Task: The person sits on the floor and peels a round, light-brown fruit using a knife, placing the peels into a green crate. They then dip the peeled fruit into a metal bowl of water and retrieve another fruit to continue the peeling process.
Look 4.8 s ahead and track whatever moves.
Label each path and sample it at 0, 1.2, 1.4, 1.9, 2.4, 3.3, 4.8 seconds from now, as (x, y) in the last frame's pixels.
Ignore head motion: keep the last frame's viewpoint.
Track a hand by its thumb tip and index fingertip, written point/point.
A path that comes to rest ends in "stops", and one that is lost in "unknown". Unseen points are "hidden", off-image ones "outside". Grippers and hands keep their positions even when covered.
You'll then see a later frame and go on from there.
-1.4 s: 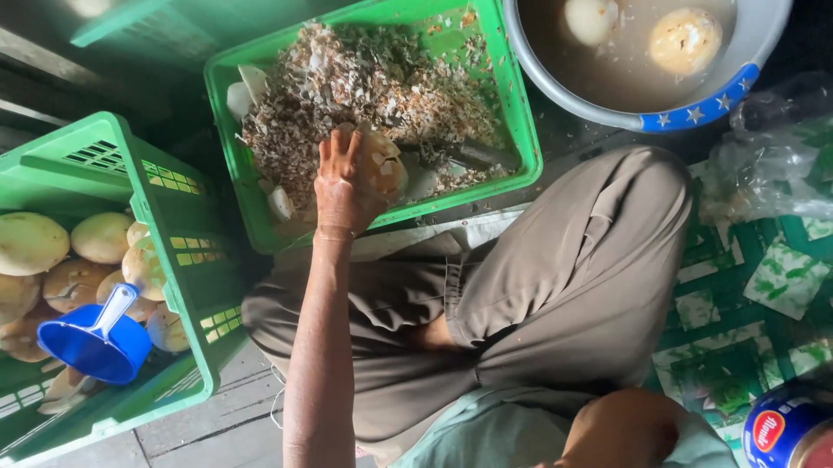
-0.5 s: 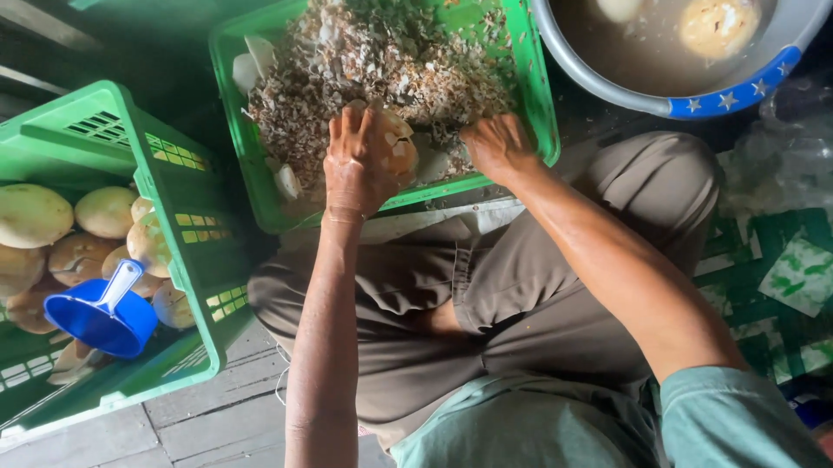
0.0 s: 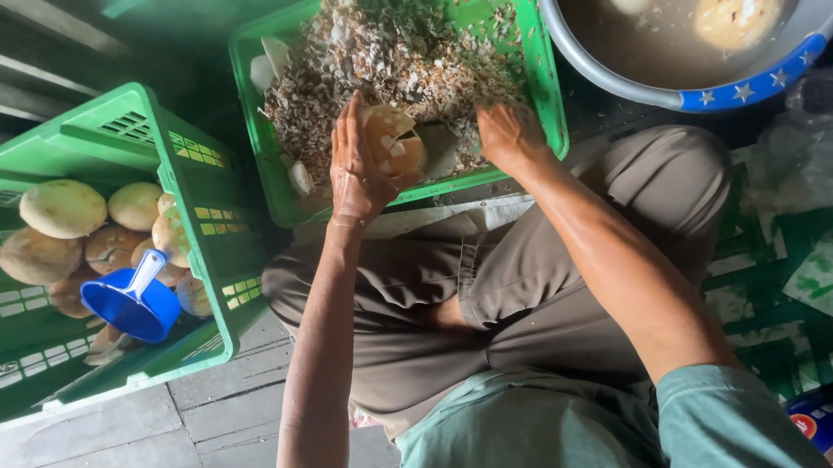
left hand: (427, 172)/(358, 90) (420, 152)/(366, 105) (422, 152)/(372, 107) (431, 158)/(371, 111) (422, 151)/(381, 112) (425, 154)/(374, 112) (428, 150)/(372, 104)
right hand: (490, 127)/(492, 129) (405, 116)/(398, 99) (400, 112)/(397, 110) (379, 119)/(379, 119) (382, 110)/(385, 111) (388, 121)/(386, 119) (389, 122)/(391, 115)

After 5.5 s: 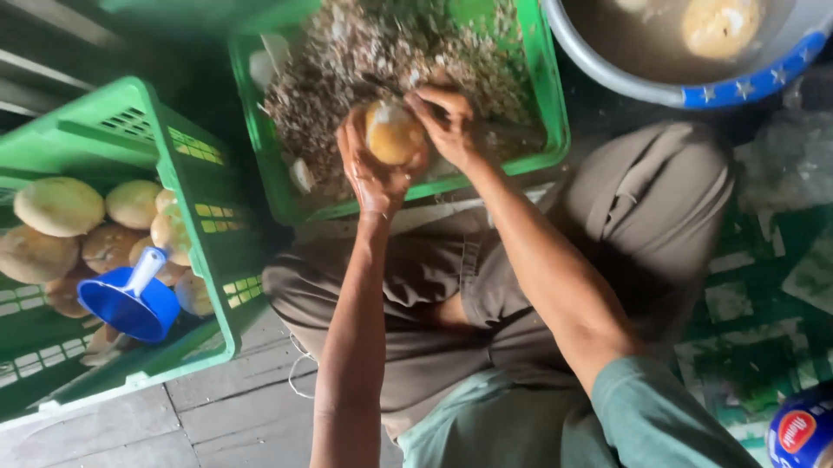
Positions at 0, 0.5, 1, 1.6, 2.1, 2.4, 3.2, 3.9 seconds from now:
round light-brown fruit (shelled coconut): (392, 134) (392, 137) (381, 134) (380, 128) (390, 136) (390, 133) (383, 132) (375, 108)
small dark peeling knife: (405, 96) (407, 98) (379, 106) (373, 102) hidden hidden (373, 109) (353, 78)
left hand: (417, 138)/(362, 97) (417, 139)/(360, 98) (424, 145)/(368, 91) (417, 143)/(362, 94) (417, 144)/(366, 99) (417, 140)/(373, 93) (416, 143)/(379, 99) (355, 107)/(361, 96)
right hand: (397, 102)/(396, 94) (415, 102)/(417, 92) (390, 120)/(388, 115) (393, 111)/(393, 108) (391, 103)/(392, 102) (388, 96)/(390, 98) (392, 110)/(390, 108) (373, 95)/(375, 91)

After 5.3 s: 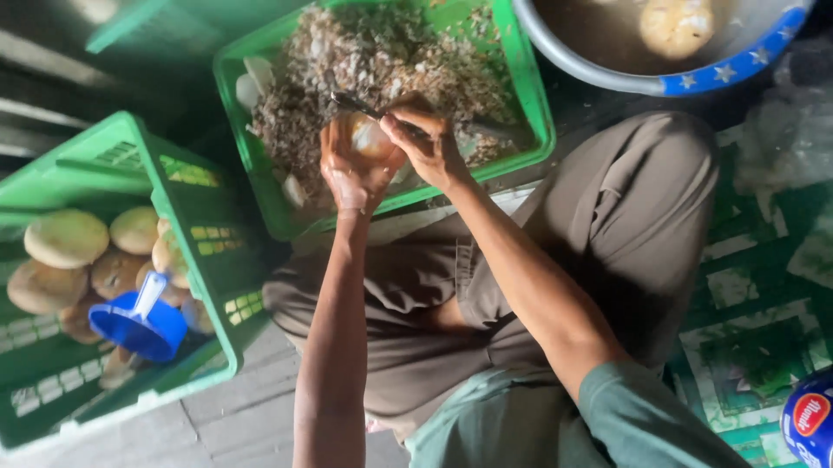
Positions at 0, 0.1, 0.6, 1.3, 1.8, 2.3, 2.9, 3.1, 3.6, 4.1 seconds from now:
round light-brown fruit (shelled coconut): (371, 140) (372, 139) (375, 145) (382, 143) (385, 150) (376, 145) (384, 150) (385, 151) (375, 155) (375, 149)
small dark peeling knife: (372, 113) (391, 106) (393, 106) (395, 106) (380, 115) (372, 112) (405, 92) (407, 82) (351, 143) hidden
left hand: (407, 141)/(360, 111) (405, 145)/(359, 112) (416, 157)/(375, 122) (408, 148)/(366, 109) (405, 154)/(370, 115) (404, 148)/(366, 113) (412, 173)/(370, 112) (419, 168)/(350, 105) (370, 149)/(362, 122) (391, 145)/(372, 128)
right hand: (383, 110)/(382, 114) (392, 108)/(392, 112) (379, 127)/(379, 122) (394, 114)/(391, 115) (385, 120)/(384, 119) (376, 120)/(379, 115) (410, 98)/(410, 105) (413, 95)/(413, 100) (367, 131)/(372, 132) (352, 135)/(351, 132)

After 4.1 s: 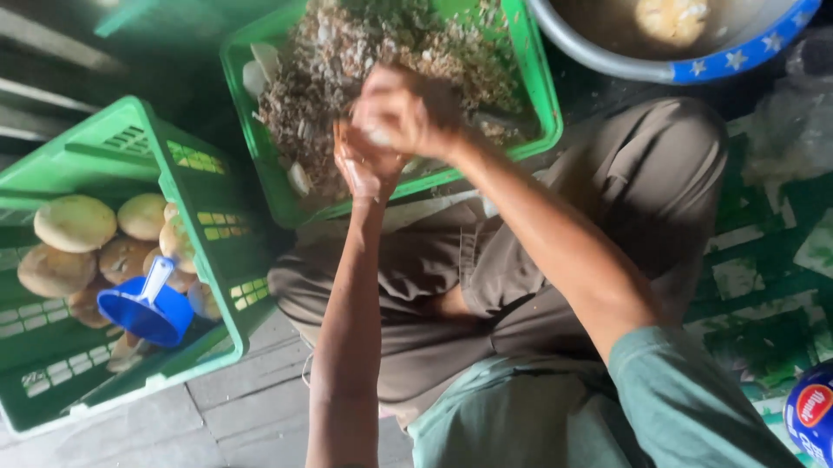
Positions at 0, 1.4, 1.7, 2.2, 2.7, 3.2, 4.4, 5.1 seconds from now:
round light-brown fruit (shelled coconut): (377, 139) (391, 136) (390, 141) (392, 140) (392, 144) (392, 140) (400, 137) (399, 127)
small dark peeling knife: hidden (379, 95) (381, 103) (397, 104) (416, 69) (382, 104) (401, 89) (425, 77)
left hand: (394, 135)/(375, 118) (418, 141)/(372, 110) (417, 142)/(371, 111) (411, 140)/(368, 108) (417, 165)/(365, 104) (421, 145)/(382, 114) (431, 140)/(379, 96) (432, 141)/(348, 108)
right hand: (355, 124)/(355, 121) (381, 107)/(385, 104) (378, 106)/(384, 106) (394, 105)/(400, 99) (429, 87)/(419, 90) (392, 114)/(393, 115) (404, 94)/(405, 92) (433, 88)/(430, 101)

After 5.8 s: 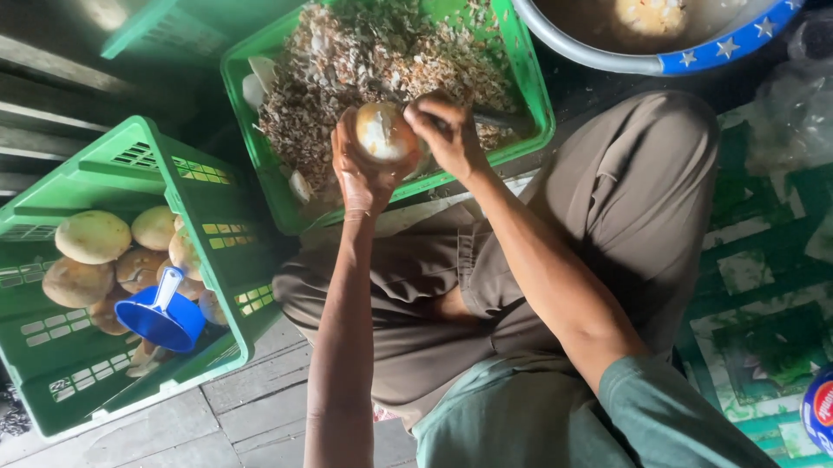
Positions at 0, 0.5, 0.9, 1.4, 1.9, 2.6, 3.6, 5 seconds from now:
round light-brown fruit (shelled coconut): (387, 137) (392, 140) (395, 132) (392, 140) (393, 137) (393, 146) (403, 129) (393, 129)
small dark peeling knife: (411, 107) (374, 94) (377, 86) (380, 108) (383, 104) (370, 103) (419, 96) (392, 97)
right hand: (403, 117)/(404, 122) (379, 106)/(380, 107) (383, 115)/(384, 113) (381, 114)/(383, 107) (382, 115)/(385, 113) (373, 111)/(374, 109) (416, 106)/(416, 102) (404, 101)/(406, 102)

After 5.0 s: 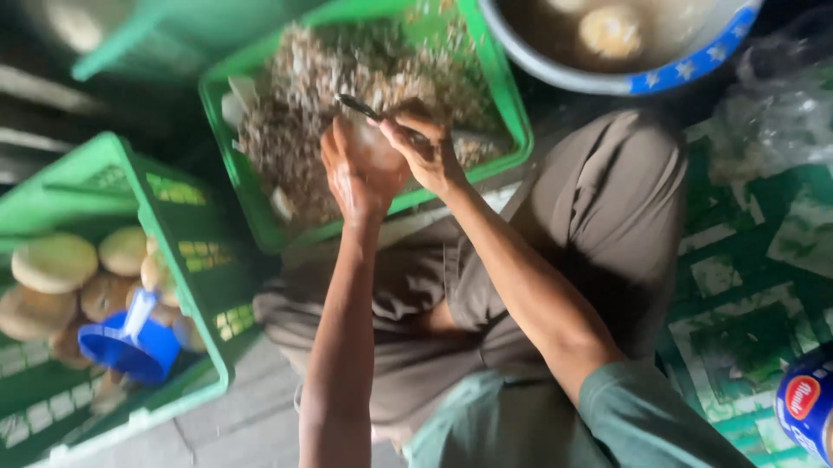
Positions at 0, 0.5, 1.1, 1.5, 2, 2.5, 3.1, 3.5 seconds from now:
round light-brown fruit (shelled coconut): (374, 146) (380, 124) (379, 125) (374, 147) (399, 145) (397, 148) (388, 141) (393, 140)
small dark peeling knife: (372, 114) (390, 89) (379, 91) (381, 118) (414, 80) (405, 93) (400, 91) (397, 90)
left hand: (407, 163)/(344, 112) (405, 158)/(344, 110) (402, 151)/(349, 97) (399, 148)/(357, 120) (431, 165)/(370, 100) (429, 173)/(363, 108) (415, 145)/(368, 109) (426, 147)/(362, 105)
right hand: (384, 118)/(386, 119) (382, 120)/(386, 115) (388, 116)/(390, 118) (386, 125)/(386, 124) (422, 102)/(418, 105) (414, 109)/(412, 119) (379, 121)/(385, 126) (408, 102)/(406, 98)

